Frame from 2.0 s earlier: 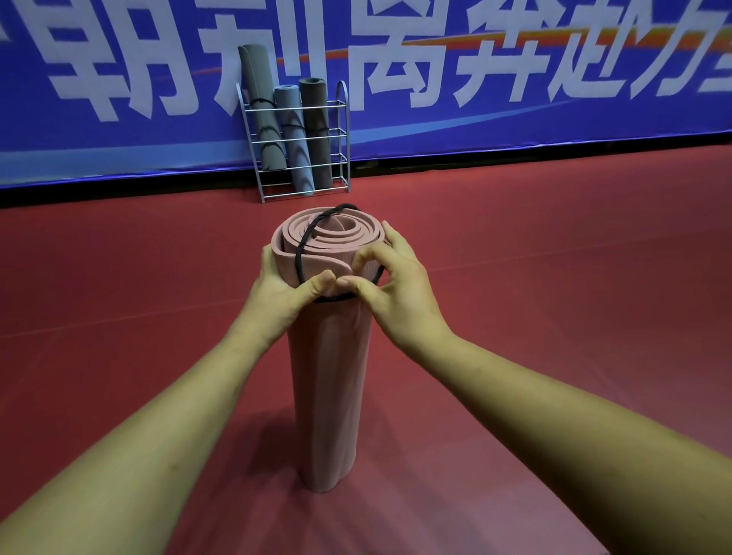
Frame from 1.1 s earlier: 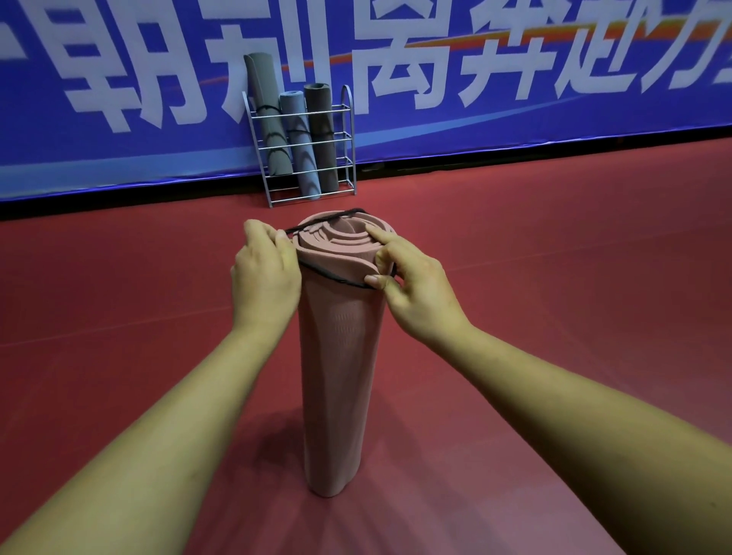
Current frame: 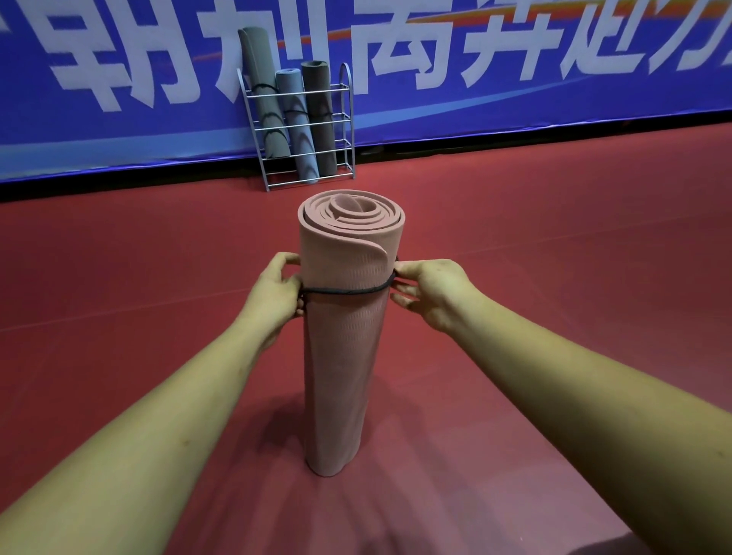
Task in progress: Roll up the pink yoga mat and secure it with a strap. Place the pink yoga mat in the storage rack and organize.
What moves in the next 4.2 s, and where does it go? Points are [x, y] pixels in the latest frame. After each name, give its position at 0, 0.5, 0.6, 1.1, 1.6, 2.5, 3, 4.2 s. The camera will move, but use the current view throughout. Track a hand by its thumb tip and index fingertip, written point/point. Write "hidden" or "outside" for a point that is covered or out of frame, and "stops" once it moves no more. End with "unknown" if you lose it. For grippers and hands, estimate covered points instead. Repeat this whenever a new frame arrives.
pink rolled yoga mat: [344, 332] [336, 328] [336, 328] [338, 319] [348, 282] outside outside outside
black elastic strap: [348, 291] [342, 348] [339, 356] [336, 344] [344, 294] outside outside outside
left hand: [294, 280]/[308, 264] [291, 333]/[300, 329] [284, 345]/[294, 342] [330, 329]/[314, 309] [345, 267]/[335, 256] outside outside outside
right hand: [391, 271]/[385, 268] [395, 339]/[392, 341] [397, 344]/[392, 348] [357, 347]/[364, 296] [356, 286]/[365, 265] outside outside outside

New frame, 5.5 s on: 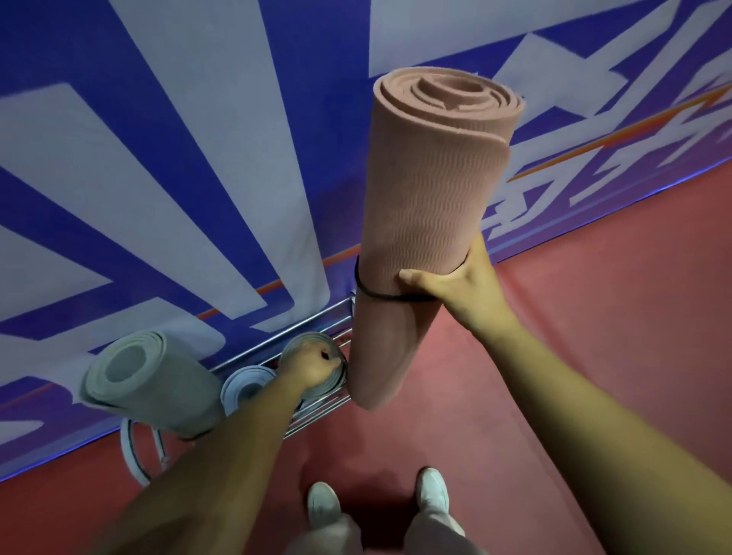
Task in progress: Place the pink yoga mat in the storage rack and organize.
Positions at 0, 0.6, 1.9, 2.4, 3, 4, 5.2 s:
pink rolled yoga mat: [416, 235] [412, 207] [430, 213] [385, 213] [448, 219] [360, 250] [355, 301]
black elastic strap: [387, 296] [379, 275] [343, 317] [324, 312] [377, 279] [320, 324] [334, 351]
dark gray rolled yoga mat: [312, 362] [310, 365] [304, 360] [302, 362] [288, 358] [303, 365] [295, 367]
left hand: [338, 362]/[331, 369] [303, 397]/[299, 375] [282, 385]/[288, 367] [285, 387]/[289, 372] [287, 382]/[280, 369] [292, 377]/[273, 372] [166, 383]/[110, 348]
right hand: [401, 273]/[444, 230] [397, 247]/[433, 208] [369, 329]/[391, 265] [341, 303]/[404, 235] [394, 265]/[456, 238] [333, 323]/[370, 271] [342, 367]/[372, 334]

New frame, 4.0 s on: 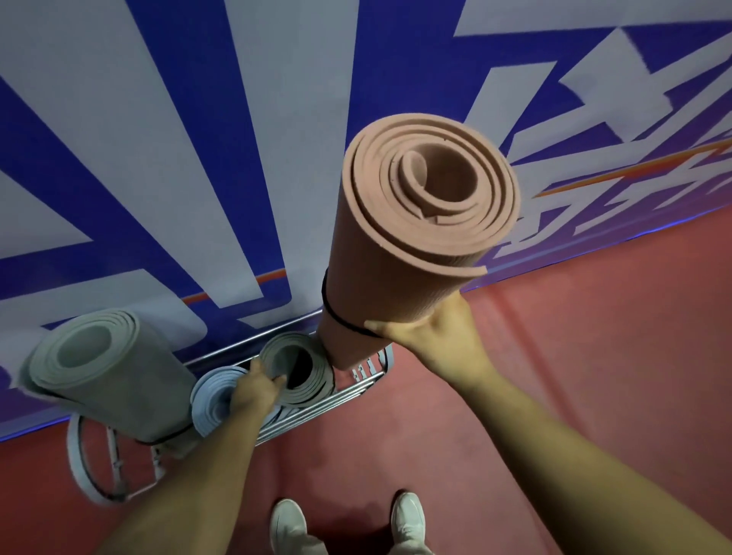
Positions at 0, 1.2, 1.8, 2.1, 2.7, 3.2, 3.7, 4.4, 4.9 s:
pink rolled yoga mat: [403, 240] [376, 301] [369, 289] [382, 298] [364, 287] [370, 290] [378, 293] [381, 287] [391, 295]
black elastic strap: [344, 322] [346, 356] [324, 347] [336, 348] [326, 344] [330, 347] [339, 356] [341, 353] [347, 346]
gray-green rolled yoga mat: [117, 378] [141, 384] [116, 386] [100, 401] [159, 433] [149, 442] [150, 436] stops
left hand: [283, 381]/[261, 374] [139, 375]/[73, 324] [110, 410]/[78, 393] [118, 450]/[82, 433] [164, 469]/[160, 448] [203, 429]/[187, 412] [251, 430]/[233, 413] [313, 402]/[293, 364] [307, 391]/[297, 380]
right hand: [365, 321]/[405, 267] [355, 374]/[390, 340] [331, 340]/[387, 294] [349, 349]/[395, 306] [336, 334]/[378, 289] [341, 338]/[379, 295] [354, 347]/[384, 306] [356, 340]/[386, 298] [369, 342]/[387, 311]

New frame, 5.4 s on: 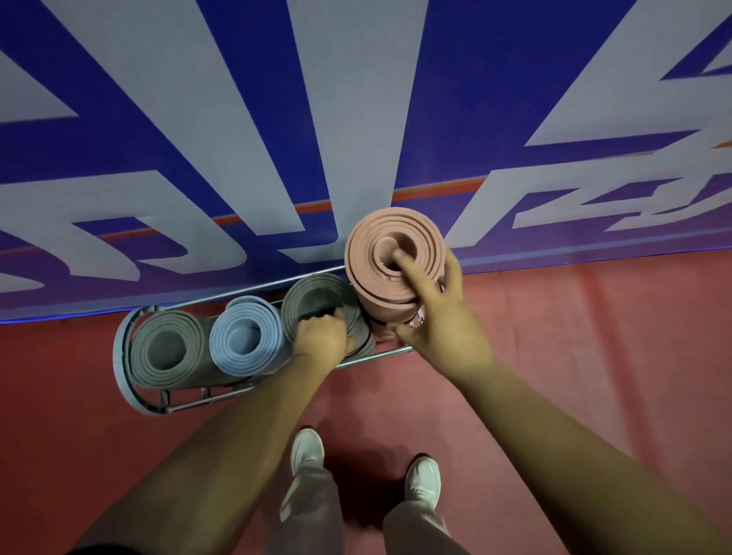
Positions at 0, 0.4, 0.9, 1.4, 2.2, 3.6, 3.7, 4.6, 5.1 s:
pink rolled yoga mat: [392, 275] [411, 265] [413, 303] [411, 287] [407, 313] [388, 318] [400, 305] stops
black elastic strap: [387, 322] [386, 316] [370, 315] [388, 340] hidden hidden hidden [389, 345] hidden
dark gray rolled yoga mat: [324, 311] [317, 312] [321, 318] [325, 322] [324, 313] [325, 324] [325, 324] [344, 318] [341, 324]
left hand: [350, 331]/[334, 310] [341, 329]/[329, 311] [317, 365]/[328, 336] [342, 358]/[337, 319] [354, 328]/[337, 314] [184, 347]/[174, 356] [152, 376]/[122, 397] [147, 373]/[144, 366] [309, 379]/[299, 319]
right hand: [393, 324]/[400, 250] [401, 299]/[428, 264] [440, 347]/[430, 303] [422, 332]/[431, 296] [410, 352]/[423, 329] [371, 323]/[402, 298] [345, 333]/[369, 291] [328, 349]/[333, 337] [344, 365]/[339, 337]

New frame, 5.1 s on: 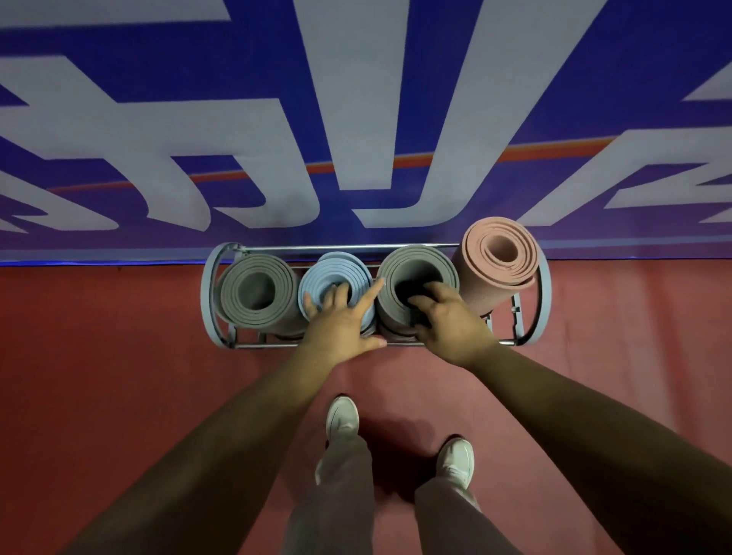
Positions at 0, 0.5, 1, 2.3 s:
pink rolled yoga mat: [492, 268] [492, 294] [502, 311] [504, 305]
left hand: [385, 341]/[379, 279] [391, 321]/[395, 291] [387, 317]/[392, 291] [387, 338]/[376, 308]
right hand: [424, 329]/[417, 301] [469, 310]/[490, 294] [491, 354]/[504, 337] [503, 327]/[509, 305]

